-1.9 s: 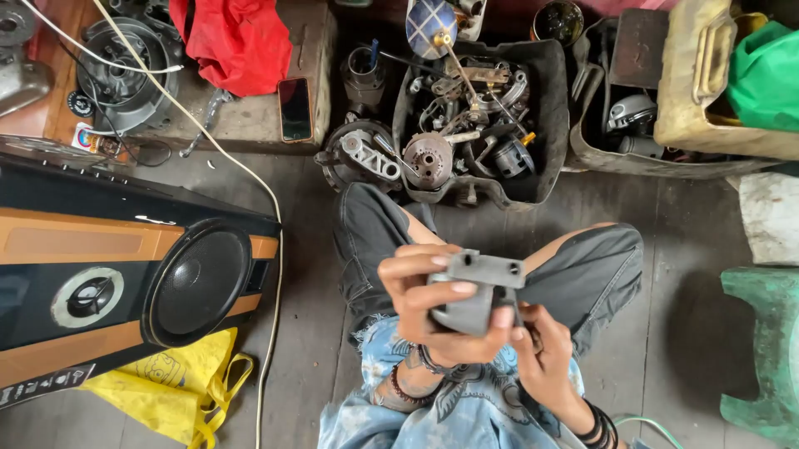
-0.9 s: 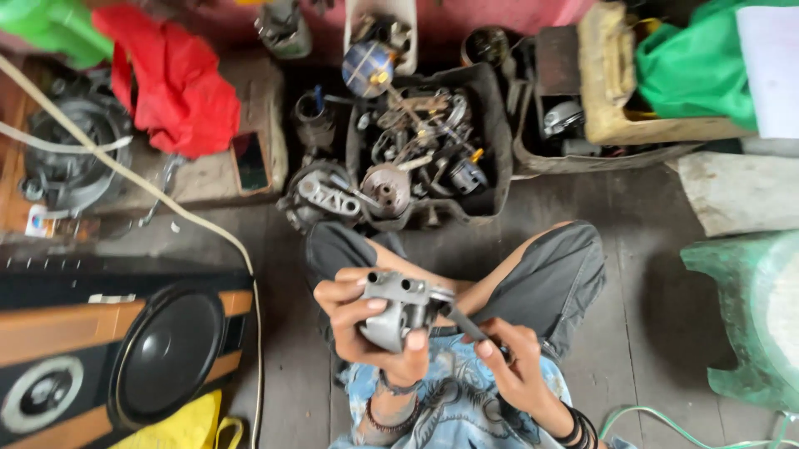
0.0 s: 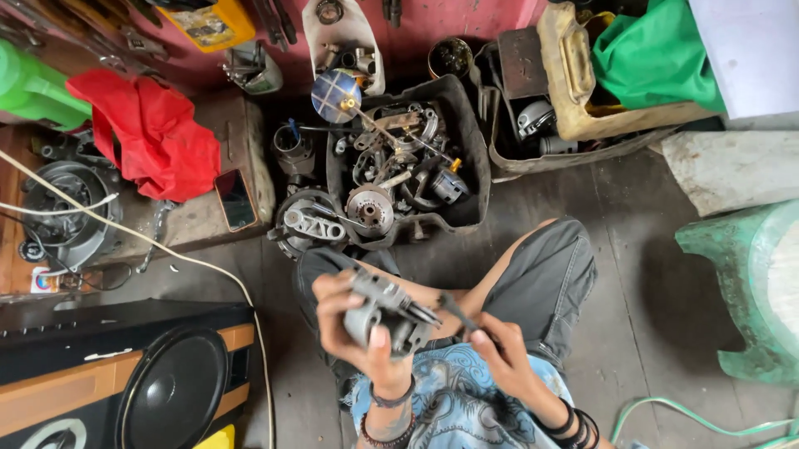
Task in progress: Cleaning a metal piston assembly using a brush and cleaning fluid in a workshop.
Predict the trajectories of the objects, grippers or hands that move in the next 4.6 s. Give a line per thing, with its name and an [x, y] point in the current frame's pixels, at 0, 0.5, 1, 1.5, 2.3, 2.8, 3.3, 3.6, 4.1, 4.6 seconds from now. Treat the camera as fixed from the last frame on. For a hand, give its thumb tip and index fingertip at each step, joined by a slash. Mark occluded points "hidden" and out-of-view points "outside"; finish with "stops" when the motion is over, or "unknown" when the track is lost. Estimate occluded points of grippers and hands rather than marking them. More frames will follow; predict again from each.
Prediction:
gray metal piston assembly: [387, 313] [421, 285] [419, 301] [418, 296] [401, 294] [404, 311] [401, 312] [401, 314] [390, 322] [415, 327]
dark cleaning brush: [469, 323] [638, 348] [469, 309] [467, 315] [492, 316] [511, 315] [497, 307] [570, 351] [514, 307] [468, 327]
left hand: [382, 330]/[365, 298] [377, 259]/[410, 229] [378, 276]/[412, 247] [376, 275]/[407, 247] [359, 274]/[388, 245] [360, 289]/[388, 257] [358, 288]/[389, 255] [353, 293]/[387, 261] [347, 303]/[381, 269] [377, 310]/[406, 280]
right hand: [474, 333]/[467, 344] [590, 363]/[579, 343] [475, 334]/[481, 333] [470, 342]/[472, 322] [492, 326]/[484, 316] [504, 336]/[482, 328] [488, 317]/[482, 312] [552, 372]/[532, 370] [509, 333]/[487, 318] [481, 340]/[478, 324]

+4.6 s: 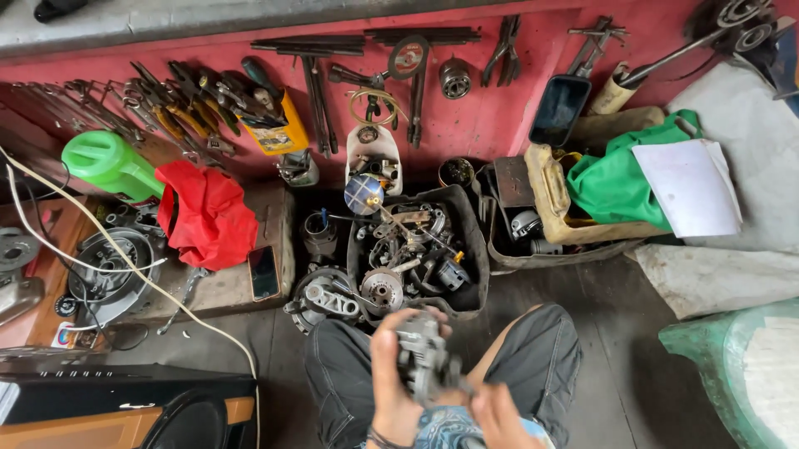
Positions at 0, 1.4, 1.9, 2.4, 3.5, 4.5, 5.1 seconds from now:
gray metal piston assembly: [424, 355] [433, 365] [430, 356] [410, 352] [416, 360] [397, 347] [398, 346]
dark cleaning brush: [467, 388] [489, 356] [474, 376] [459, 389] [456, 417] [456, 380] [456, 377]
left hand: [394, 336]/[419, 316] [418, 357]/[430, 334] [409, 341]/[420, 321] [387, 331]/[405, 314] [394, 345]/[407, 327] [375, 338]/[390, 316] [376, 335]/[392, 314]
right hand: [478, 401]/[476, 386] [488, 371]/[469, 381] [482, 383]/[471, 392] [472, 393]/[465, 393] [476, 388]/[478, 382] [467, 391]/[455, 383] [473, 390]/[469, 376]

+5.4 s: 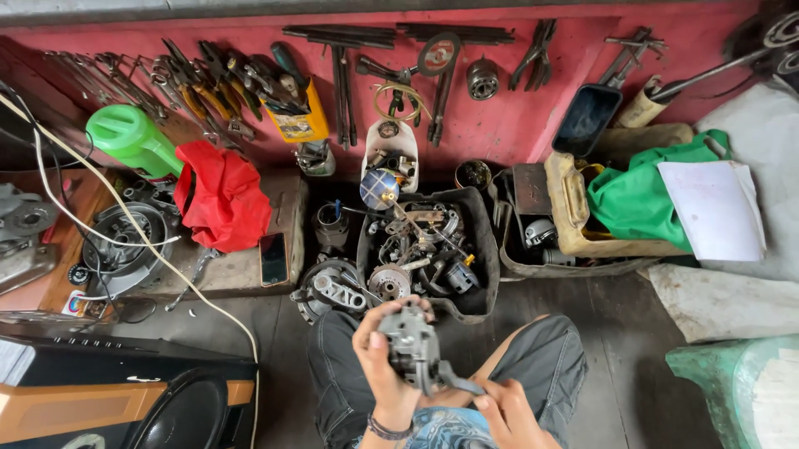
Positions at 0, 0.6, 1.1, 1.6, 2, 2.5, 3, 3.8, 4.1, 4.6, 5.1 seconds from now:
gray metal piston assembly: [411, 345] [416, 348] [428, 350] [423, 344] [414, 345] [417, 352] [442, 358] [424, 351] [424, 337] [429, 328] [407, 331]
dark cleaning brush: [464, 384] [466, 382] [471, 371] [470, 386] [479, 385] [499, 351] [483, 376] [479, 360] [543, 329] [475, 370] [461, 381]
left hand: [385, 335]/[405, 307] [381, 330]/[410, 305] [402, 327]/[425, 309] [394, 325]/[419, 310] [384, 327]/[410, 310] [386, 333]/[410, 317] [413, 337]/[433, 319] [392, 331]/[414, 313] [378, 314]/[413, 292] [408, 313]/[421, 294] [390, 319]/[401, 293]
right hand: [482, 390]/[478, 393] [481, 391]/[474, 390] [486, 388]/[478, 392] [486, 399]/[479, 397] [487, 393]/[490, 405] [506, 370]/[494, 371] [498, 394]/[497, 408] [498, 380]/[492, 391] [547, 356]/[528, 334] [492, 394]/[479, 362] [480, 401]/[467, 376]

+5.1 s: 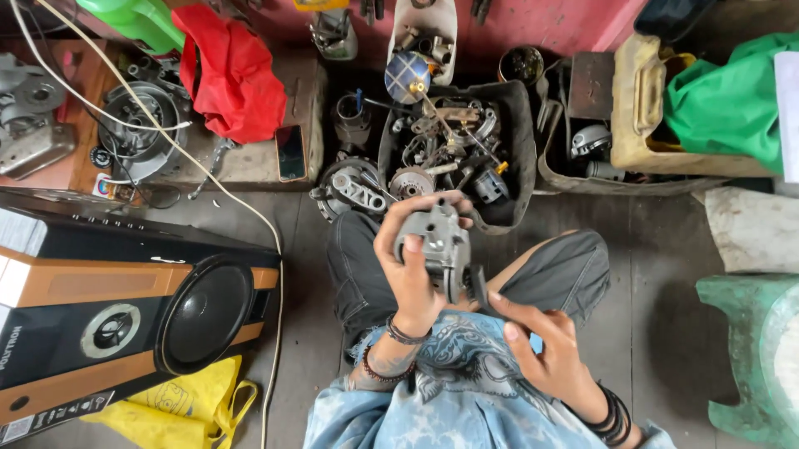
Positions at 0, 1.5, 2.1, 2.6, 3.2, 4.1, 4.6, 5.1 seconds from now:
gray metal piston assembly: [438, 249] [439, 246] [436, 255] [440, 265] [460, 274] [448, 257] [462, 264] [429, 246]
dark cleaning brush: [488, 303] [487, 306] [487, 306] [494, 297] [499, 303] [479, 307] [496, 289] [543, 276]
left hand: [421, 235]/[436, 206] [424, 229]/[437, 205] [407, 244]/[432, 219] [404, 263]/[437, 228] [428, 248]/[462, 233] [425, 232]/[446, 211] [433, 238]/[458, 217] [410, 215]/[453, 206]
right hand: [505, 325]/[495, 299] [506, 326]/[496, 302] [505, 329]/[497, 305] [510, 321]/[500, 294] [509, 326]/[497, 301] [495, 327]/[484, 307] [508, 314]/[495, 289] [546, 298]/[542, 274]

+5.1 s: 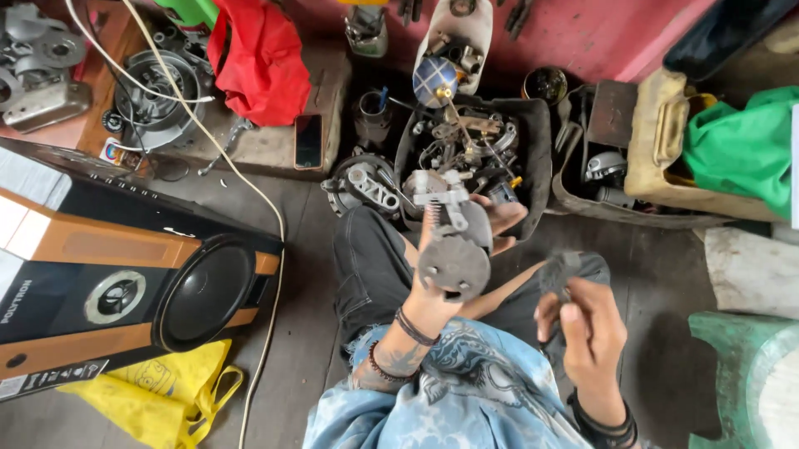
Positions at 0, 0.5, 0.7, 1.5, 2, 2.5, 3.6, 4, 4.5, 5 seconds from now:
gray metal piston assembly: [452, 242] [455, 236] [451, 239] [453, 234] [486, 283] [463, 270] [457, 237] [456, 240] [494, 260] [487, 257]
dark cleaning brush: [562, 284] [532, 291] [503, 300] [509, 325] [516, 321] [517, 311] [518, 307] [487, 309] [505, 312] [498, 312]
left hand: [436, 209]/[481, 205] [481, 267]/[485, 200] [431, 207]/[479, 203] [452, 277]/[427, 181] [529, 318]/[479, 246] [485, 305]/[452, 230] [447, 265]/[439, 194] [413, 233]/[448, 199] [477, 264]/[500, 231] [466, 257]/[485, 227]
right hand: [562, 306]/[561, 282] [533, 312]/[527, 288] [517, 333]/[511, 311] [518, 345]/[516, 310] [505, 326]/[505, 325] [517, 323]/[511, 329] [524, 320]/[513, 333] [496, 319]/[489, 334] [516, 321]/[507, 337] [511, 318]/[503, 335]

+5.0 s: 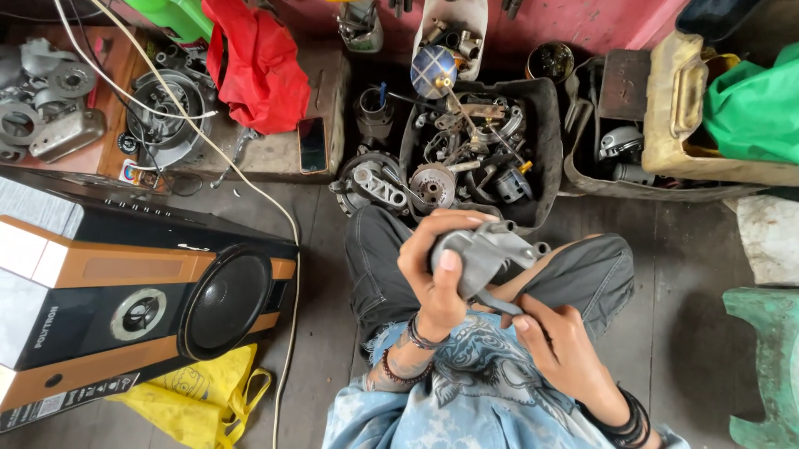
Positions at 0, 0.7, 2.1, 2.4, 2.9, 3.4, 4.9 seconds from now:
gray metal piston assembly: [482, 256] [479, 249] [455, 223] [447, 216] [464, 233] [487, 238] [447, 258]
dark cleaning brush: [504, 307] [516, 293] [508, 282] [512, 275] [519, 284] [527, 290] [521, 291]
left hand: [460, 257]/[478, 225] [471, 254]/[468, 223] [406, 202]/[441, 192] [402, 199]/[432, 181] [421, 226]/[444, 206] [496, 266]/[466, 211] [470, 285]/[417, 224]
right hand: [517, 313]/[511, 330] [508, 299]/[512, 291] [524, 306]/[527, 292] [527, 299]/[530, 285] [530, 306]/[535, 292] [532, 303]/[540, 295] [527, 301]/[533, 293]

